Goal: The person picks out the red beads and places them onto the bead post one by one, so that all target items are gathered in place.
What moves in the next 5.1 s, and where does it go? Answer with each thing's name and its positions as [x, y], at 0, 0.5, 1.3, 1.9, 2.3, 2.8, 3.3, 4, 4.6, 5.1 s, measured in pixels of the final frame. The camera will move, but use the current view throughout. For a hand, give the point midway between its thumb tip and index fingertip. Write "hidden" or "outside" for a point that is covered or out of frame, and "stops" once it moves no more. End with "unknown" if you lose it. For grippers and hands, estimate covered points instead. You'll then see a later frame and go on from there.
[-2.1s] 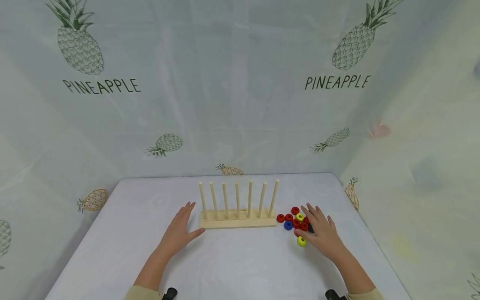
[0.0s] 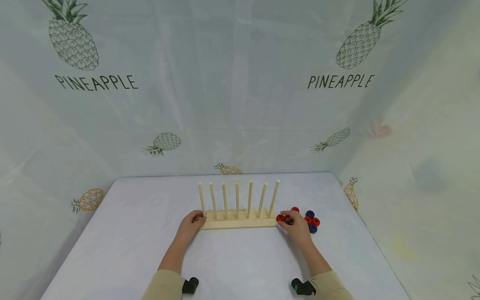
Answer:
red bead: [281, 218] [280, 219] [280, 219] [280, 220] [280, 220] [275, 221] [266, 218] [251, 214] [244, 205] [243, 196]
right hand: [282, 221] [282, 221] [282, 222] [281, 223] [282, 223] [277, 222] [267, 221] [252, 216] [244, 208] [243, 199]

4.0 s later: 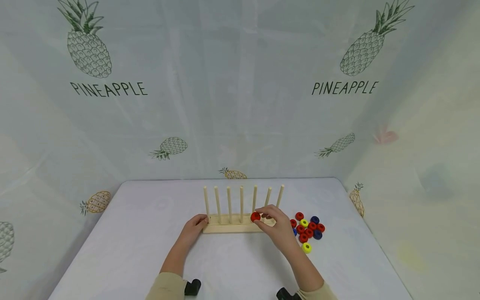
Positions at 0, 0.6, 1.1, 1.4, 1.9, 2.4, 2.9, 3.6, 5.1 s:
red bead: [256, 217] [248, 208] [248, 199] [248, 195] [246, 190] [244, 187] stops
right hand: [256, 220] [248, 211] [248, 202] [248, 198] [246, 193] [245, 189] [243, 188] stops

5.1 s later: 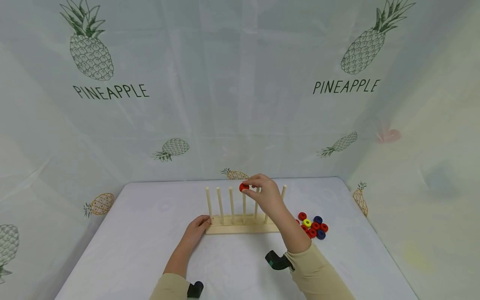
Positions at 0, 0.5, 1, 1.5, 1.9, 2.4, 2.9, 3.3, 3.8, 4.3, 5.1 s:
red bead: [244, 187] [244, 189] [243, 197] [244, 222] stops
right hand: [243, 190] [243, 192] [243, 191] [245, 188] [251, 196] [265, 206] [283, 211] [295, 216] [301, 226] [303, 233] [306, 238]

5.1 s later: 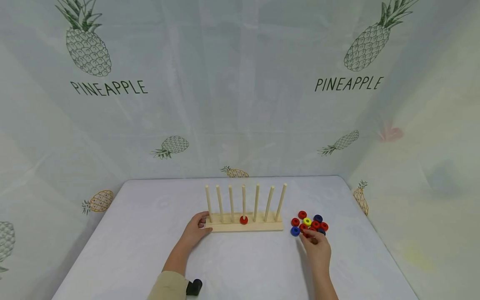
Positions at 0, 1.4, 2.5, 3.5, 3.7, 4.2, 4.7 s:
red bead: [307, 235] [308, 236] [307, 236] [294, 234] [287, 233] [272, 229] [263, 213]
right hand: [307, 237] [309, 239] [309, 241] [296, 237] [290, 235] [272, 232] [263, 218]

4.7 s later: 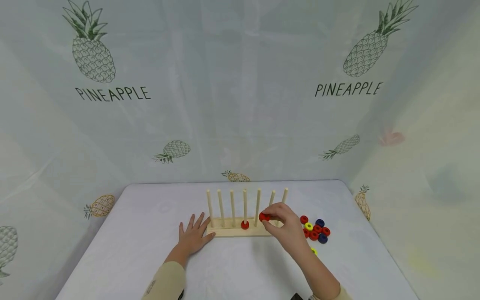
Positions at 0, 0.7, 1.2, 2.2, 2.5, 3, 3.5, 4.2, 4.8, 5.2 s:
red bead: [264, 217] [255, 195] [250, 191] [246, 191] [245, 190] [245, 190] [245, 190] [245, 190] [245, 205] [245, 221]
right hand: [264, 222] [255, 200] [248, 195] [244, 194] stops

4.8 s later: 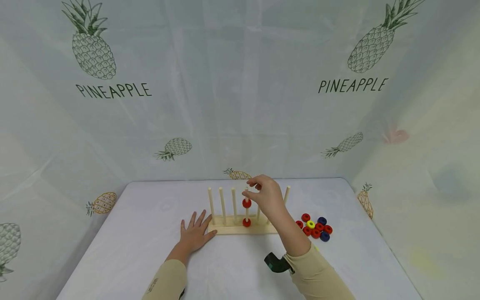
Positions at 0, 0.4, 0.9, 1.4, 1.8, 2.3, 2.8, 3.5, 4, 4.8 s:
red bead: [247, 203] [247, 219] stops
right hand: [245, 192] [247, 189] [259, 198] [274, 204] [288, 210] [298, 214] [299, 222] [301, 229] [306, 232] [308, 233]

